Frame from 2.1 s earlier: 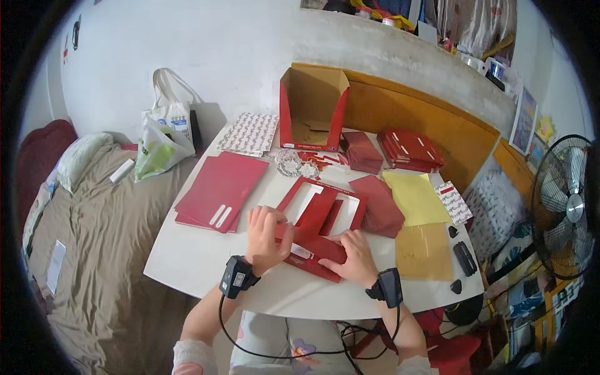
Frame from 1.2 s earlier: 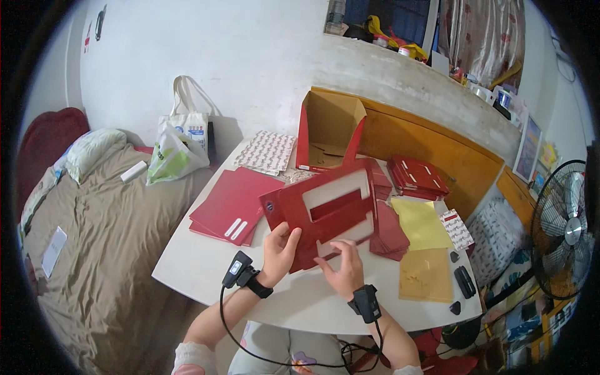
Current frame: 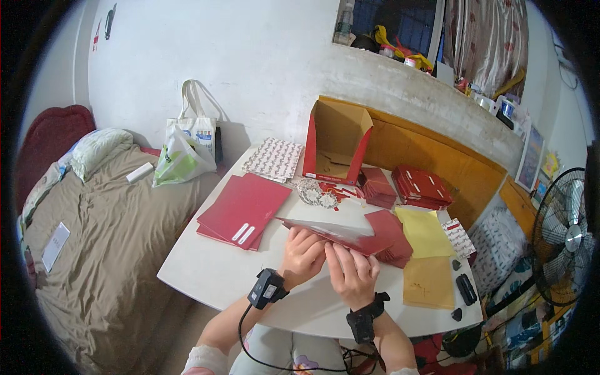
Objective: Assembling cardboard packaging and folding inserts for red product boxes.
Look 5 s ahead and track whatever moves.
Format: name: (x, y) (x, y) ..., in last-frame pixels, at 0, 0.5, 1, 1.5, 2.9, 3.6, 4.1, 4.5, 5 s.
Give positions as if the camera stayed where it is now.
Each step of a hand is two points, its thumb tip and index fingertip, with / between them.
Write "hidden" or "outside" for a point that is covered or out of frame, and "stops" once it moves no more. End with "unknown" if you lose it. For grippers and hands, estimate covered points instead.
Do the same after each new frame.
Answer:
left hand: (325, 248)/(327, 243) (314, 233)/(301, 214) (315, 237)/(315, 213) (323, 246)/(322, 227) (322, 244)/(313, 224) (337, 254)/(341, 249) (329, 250)/(332, 240) (327, 249)/(334, 253) (327, 249)/(336, 252)
right hand: (337, 259)/(329, 245) (371, 244)/(368, 239) (362, 248)/(361, 242) (349, 246)/(353, 241) (353, 249)/(354, 244) (344, 247)/(345, 247) (338, 252)/(337, 251) (336, 254)/(335, 251) (335, 257)/(333, 251)

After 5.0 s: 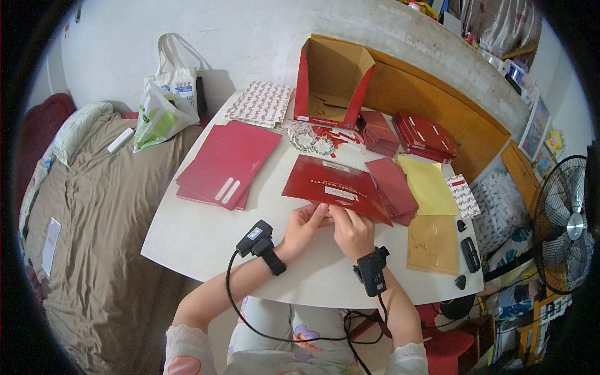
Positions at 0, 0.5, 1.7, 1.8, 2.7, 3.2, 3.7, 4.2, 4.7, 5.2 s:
left hand: (323, 204)/(333, 207) (325, 205)/(332, 199) (319, 204)/(327, 200) (318, 204)/(326, 200) (301, 192)/(315, 191) (305, 193)/(326, 194) (310, 197)/(331, 199) (312, 196)/(333, 200) (309, 195)/(332, 199) (307, 193)/(332, 199)
right hand: (333, 213)/(330, 206) (336, 210)/(334, 201) (332, 213)/(325, 204) (330, 214)/(325, 204) (343, 218)/(337, 212) (349, 212)/(344, 203) (353, 209)/(349, 201) stops

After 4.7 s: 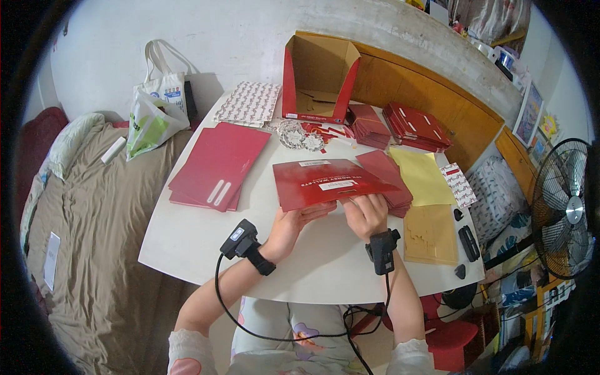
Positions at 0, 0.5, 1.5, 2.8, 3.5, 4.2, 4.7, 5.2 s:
red cardboard package with windows: (328, 183) (329, 184) (324, 180) (307, 186) (306, 182) (335, 185) (343, 232) (341, 241)
left hand: (300, 191)/(324, 194) (298, 190)/(324, 194) (299, 204)/(308, 195) (325, 218)/(326, 207) (313, 216)/(317, 209) (277, 176)/(281, 179) (305, 212)/(306, 214) (303, 204)/(310, 210)
right hand: (346, 201)/(342, 193) (345, 200)/(340, 193) (342, 208)/(338, 201) (335, 224)/(331, 215) (342, 217)/(340, 212) (369, 196)/(394, 169) (330, 201)/(335, 198) (319, 205)/(326, 201)

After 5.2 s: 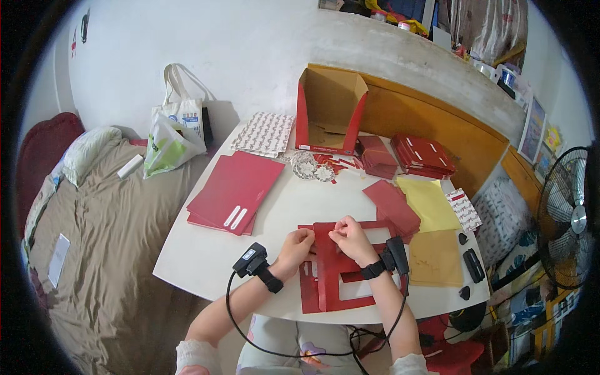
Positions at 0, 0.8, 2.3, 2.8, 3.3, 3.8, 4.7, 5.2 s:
red cardboard package with windows: (349, 266) (346, 266) (341, 271) (344, 269) (343, 268) (347, 264) (352, 259) (356, 255)
left hand: (314, 231)/(320, 237) (310, 243)/(306, 241) (310, 233)/(303, 244) (314, 239)/(304, 252) (318, 243)/(311, 253) (323, 248)/(313, 259) (328, 251)/(318, 262) (329, 255)/(317, 265)
right hand: (329, 232)/(335, 229) (326, 235)/(334, 232) (320, 238)/(329, 236) (324, 235)/(333, 233) (323, 234)/(332, 232) (328, 230)/(337, 228) (333, 226)/(343, 225) (339, 221)/(348, 221)

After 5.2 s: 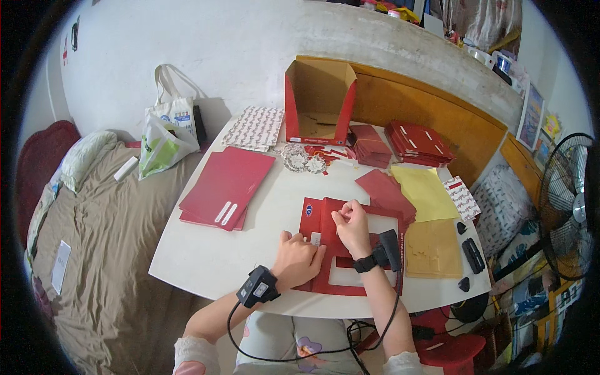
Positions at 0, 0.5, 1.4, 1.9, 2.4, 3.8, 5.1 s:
red cardboard package with windows: (349, 247) (349, 247) (355, 241) (359, 240) (338, 258) (345, 250) (335, 228)
left hand: (320, 248)/(309, 258) (322, 248)/(311, 260) (324, 255)/(313, 262) (326, 260)/(314, 265) (307, 230)/(301, 234) (308, 224)/(299, 215) (278, 203)/(287, 209)
right hand: (330, 213)/(340, 212) (332, 212)/(341, 211) (345, 203)/(353, 204) (350, 203)/(359, 205) (317, 223)/(328, 223) (328, 215)/(340, 214) (313, 233)/(320, 213)

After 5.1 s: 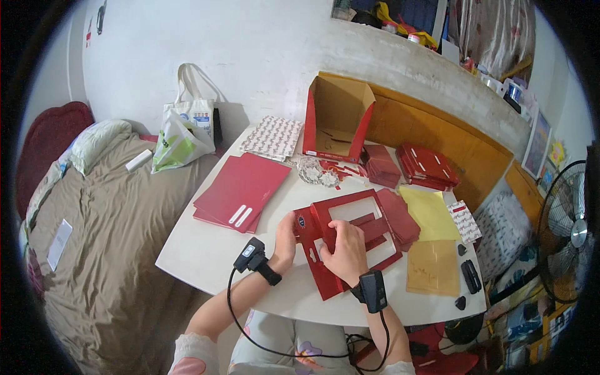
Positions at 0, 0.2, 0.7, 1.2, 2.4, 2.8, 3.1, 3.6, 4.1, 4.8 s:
red cardboard package with windows: (345, 240) (343, 234) (345, 220) (343, 220) (343, 222) (343, 222) (345, 214) (356, 216) (345, 213) (326, 220)
left hand: (293, 212)/(301, 218) (280, 205)/(297, 210) (319, 229)/(319, 228) (312, 235)/(317, 216) (312, 235)/(315, 229) (311, 234)/(315, 229) (308, 228)/(315, 211) (313, 234)/(315, 209) (323, 246)/(325, 206) (320, 244)/(332, 223)
right hand: (324, 243)/(333, 224) (329, 240)/(334, 222) (339, 241)/(336, 232) (340, 244)/(338, 231) (342, 245)/(337, 237) (339, 245)/(336, 236) (331, 242)/(338, 225) (332, 237)/(340, 215) (347, 234)/(349, 213) (342, 250)/(336, 229)

